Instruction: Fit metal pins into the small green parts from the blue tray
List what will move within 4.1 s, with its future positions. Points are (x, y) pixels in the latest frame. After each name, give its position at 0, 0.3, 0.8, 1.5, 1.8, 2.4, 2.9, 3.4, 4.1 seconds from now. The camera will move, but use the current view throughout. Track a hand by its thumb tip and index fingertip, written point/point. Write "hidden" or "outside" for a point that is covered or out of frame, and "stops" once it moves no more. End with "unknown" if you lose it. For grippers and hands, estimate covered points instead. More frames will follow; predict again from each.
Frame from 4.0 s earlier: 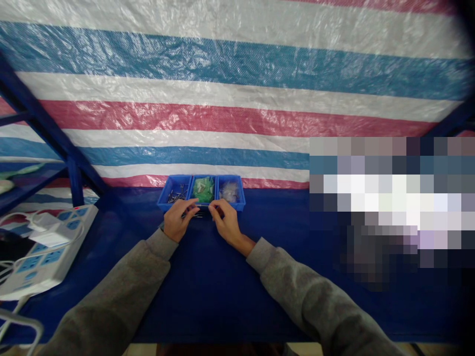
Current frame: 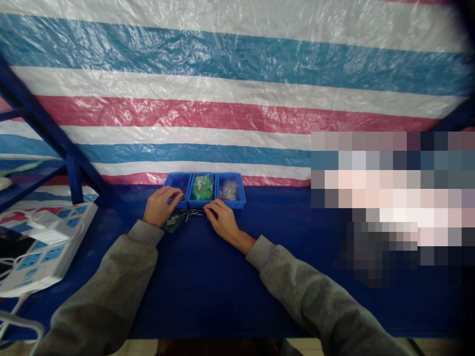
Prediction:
small shiny green part: (173, 223) (172, 225) (175, 218) (204, 200) (205, 200) (203, 206) stops
left hand: (182, 195)/(182, 193) (184, 218)/(174, 215) (176, 222)/(173, 216) (201, 203)/(203, 196) (203, 207)/(201, 196) (198, 204)/(197, 202) (198, 207)/(199, 205) (195, 205)/(192, 201) (199, 209)/(194, 196)
right hand: (208, 211)/(203, 211) (205, 215)/(200, 211) (205, 213)/(200, 211) (213, 204)/(210, 204) (213, 204)/(212, 204) (211, 207)/(207, 202) (212, 206)/(210, 205) (210, 208)/(210, 196) (209, 208)/(210, 212)

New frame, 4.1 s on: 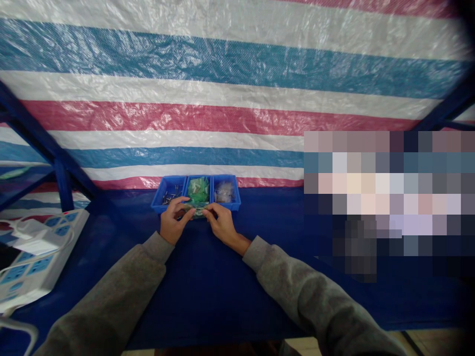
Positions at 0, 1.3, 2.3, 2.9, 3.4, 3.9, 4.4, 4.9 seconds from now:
small shiny green part: (198, 212) (198, 208) (197, 210) (198, 209) (196, 211) (199, 209) (197, 213) (200, 198)
left hand: (194, 213)/(189, 200) (196, 212)/(194, 208) (189, 210)/(191, 205) (193, 210)/(190, 206) (188, 209)/(191, 208) (195, 212)/(193, 207) (190, 209)/(190, 207) (192, 198)/(191, 196)
right hand: (204, 211)/(205, 216) (206, 209)/(204, 212) (206, 211)/(203, 207) (211, 207)/(204, 205) (205, 213)/(200, 207) (206, 211)/(204, 213) (208, 212)/(199, 204) (213, 207)/(210, 198)

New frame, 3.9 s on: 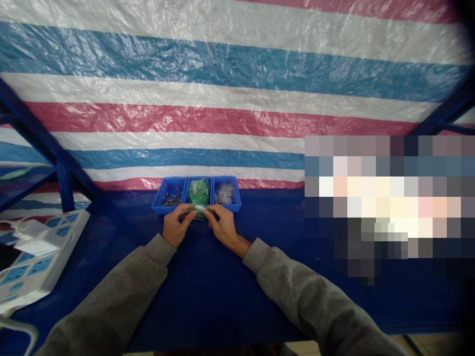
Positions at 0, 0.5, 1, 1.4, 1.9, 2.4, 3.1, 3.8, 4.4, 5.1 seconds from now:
small shiny green part: (200, 211) (197, 214) (200, 199) (200, 194) hidden hidden hidden hidden hidden hidden
left hand: (195, 213)/(193, 208) (191, 211)/(191, 208) (192, 200)/(192, 197) (197, 192)/(200, 187) (200, 198)/(203, 196) (194, 213)/(193, 212) (197, 227)/(195, 221) (193, 225)/(192, 221) (189, 223)/(194, 219) (190, 221)/(183, 221)
right hand: (206, 212)/(204, 215) (208, 213)/(199, 206) (213, 208)/(211, 199) (216, 207)/(210, 201) (215, 208)/(208, 206) (213, 208)/(205, 208) stops

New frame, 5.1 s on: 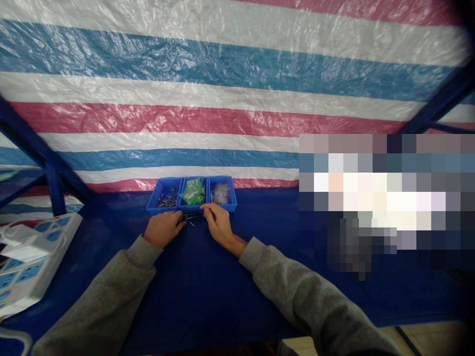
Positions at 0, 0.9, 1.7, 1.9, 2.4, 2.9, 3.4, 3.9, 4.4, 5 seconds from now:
thin metal pin: hidden hidden (185, 217) (188, 211) (193, 210) stops
left hand: (185, 222)/(179, 222) (185, 222)/(179, 224) (184, 218)/(178, 221) (185, 214)/(182, 215) (187, 213)/(187, 213) (187, 212)/(187, 214) (190, 214)/(190, 212) stops

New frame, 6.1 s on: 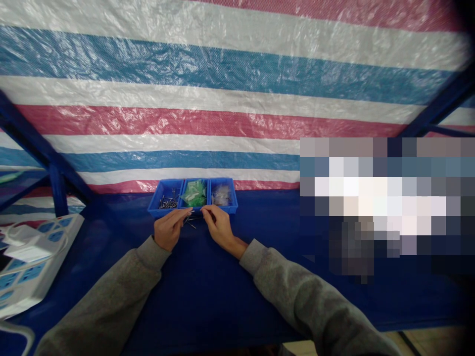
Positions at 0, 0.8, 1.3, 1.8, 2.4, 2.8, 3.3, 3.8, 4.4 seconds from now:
right hand: (205, 212)/(201, 212) (199, 219)/(194, 215) (196, 222)/(191, 221) (199, 219)/(196, 217) (202, 215)/(199, 214) (203, 215)/(199, 217) (202, 215)/(199, 215) stops

